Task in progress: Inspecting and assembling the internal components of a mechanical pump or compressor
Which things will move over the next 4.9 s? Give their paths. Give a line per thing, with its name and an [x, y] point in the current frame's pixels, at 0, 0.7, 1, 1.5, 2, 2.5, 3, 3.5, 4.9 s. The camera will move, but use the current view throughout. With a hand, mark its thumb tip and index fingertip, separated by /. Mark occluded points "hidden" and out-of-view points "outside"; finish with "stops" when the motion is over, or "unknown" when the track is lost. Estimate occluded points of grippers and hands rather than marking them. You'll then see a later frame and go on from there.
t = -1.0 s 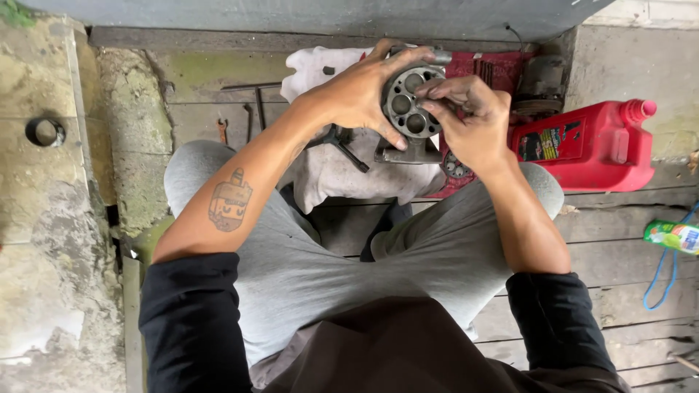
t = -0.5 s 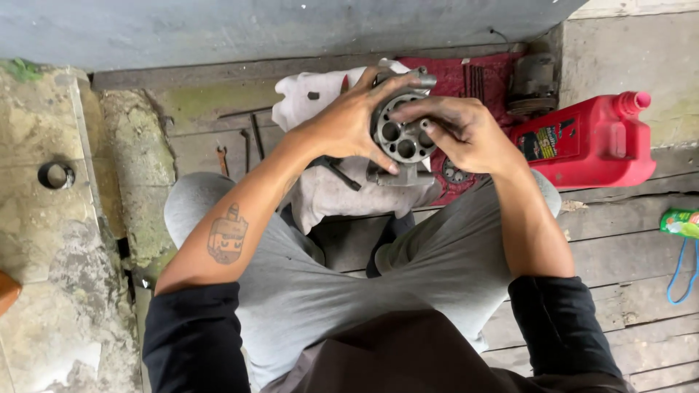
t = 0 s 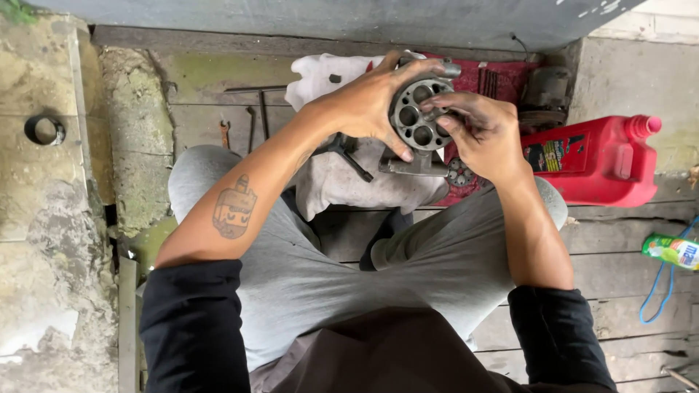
round metal compressor body with bores and central shaft: [425, 115] [425, 117] [425, 128] stops
left hand: [398, 161]/[440, 68] [399, 161]/[437, 66] [406, 175]/[441, 75] [407, 177]/[439, 75] [400, 177]/[433, 82] [406, 175]/[437, 79] [407, 176]/[433, 78] [401, 171]/[426, 80] [397, 164]/[420, 82]
right hand: [433, 119]/[436, 101] [423, 117]/[431, 97] [430, 138]/[421, 123] [427, 134]/[429, 123] [418, 136]/[431, 110] [444, 125]/[426, 115] [437, 127]/[429, 108] [421, 125]/[431, 111] [429, 121]/[438, 116]

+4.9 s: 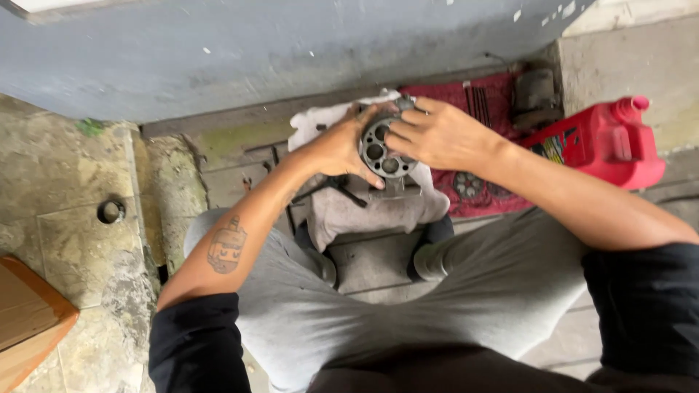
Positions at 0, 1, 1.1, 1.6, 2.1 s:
left hand: [377, 187]/[384, 114] [383, 192]/[388, 109] [384, 191]/[389, 107] [389, 191]/[393, 108] [392, 195]/[401, 108]
right hand: [389, 143]/[398, 138] [401, 149]/[393, 139] [403, 145]/[401, 141] [411, 146]/[411, 142] [400, 150]/[418, 139]

